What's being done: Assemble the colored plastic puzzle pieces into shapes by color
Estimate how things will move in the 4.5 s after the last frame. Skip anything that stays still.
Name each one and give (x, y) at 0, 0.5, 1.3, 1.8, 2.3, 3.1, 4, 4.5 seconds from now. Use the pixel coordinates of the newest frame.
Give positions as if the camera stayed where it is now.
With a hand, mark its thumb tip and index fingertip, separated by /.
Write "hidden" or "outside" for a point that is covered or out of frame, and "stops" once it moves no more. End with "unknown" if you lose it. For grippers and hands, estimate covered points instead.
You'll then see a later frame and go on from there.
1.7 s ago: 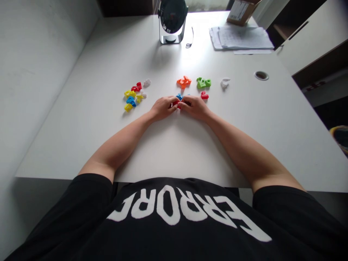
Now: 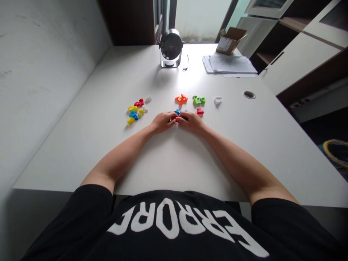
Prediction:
right hand: (175, 118)/(181, 122) (175, 118)/(182, 122) (175, 118)/(182, 122) (176, 118)/(182, 122) (176, 117)/(181, 122) (178, 116)/(180, 119) (177, 119)/(179, 115) (179, 117)/(178, 114)

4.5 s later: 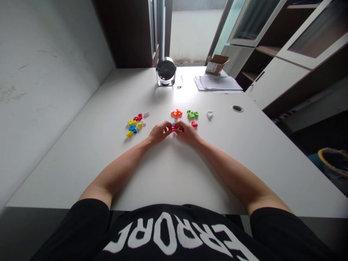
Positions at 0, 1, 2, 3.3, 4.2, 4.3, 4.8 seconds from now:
red plastic puzzle piece: (173, 128) (172, 127) (202, 118) (199, 123) stops
blue plastic puzzle piece: (132, 128) (132, 128) (132, 128) hidden (171, 128) stops
left hand: (173, 131)/(172, 128) (171, 130)/(171, 127) (159, 123)/(160, 121) (137, 128)/(134, 126) (169, 130)/(170, 130) (169, 130)/(170, 130) (169, 131)/(168, 126)
right hand: (175, 130)/(174, 128) (173, 131)/(174, 126) (200, 120)/(201, 116) (172, 130)/(174, 117) (173, 129)/(169, 123) (172, 130)/(169, 125) (172, 131)/(171, 127)

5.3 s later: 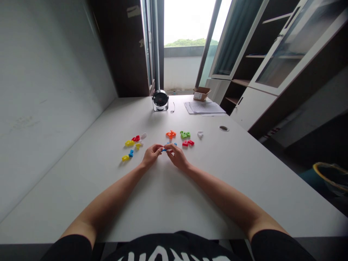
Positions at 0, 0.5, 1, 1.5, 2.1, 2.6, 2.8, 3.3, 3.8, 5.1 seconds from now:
blue plastic puzzle piece: (164, 149) (163, 150) (164, 149) (164, 151) (164, 150) (163, 150) (163, 149) (177, 141) (172, 144) (172, 143)
left hand: (163, 148)/(163, 147) (164, 151)/(162, 149) (163, 150)/(163, 149) (163, 152)/(164, 148) (163, 151)/(164, 148) (163, 151)/(163, 149) (161, 152)/(164, 147) (163, 154)/(166, 150) (164, 156)/(168, 153) (153, 150)/(154, 147)
right hand: (167, 151)/(165, 150) (164, 151)/(165, 151) (166, 151)/(166, 152) (166, 150)/(165, 150) (166, 152)/(164, 149) (166, 151)/(164, 150) (166, 153)/(164, 151) (178, 142)/(177, 141) (174, 145)/(172, 143) (169, 151)/(167, 153)

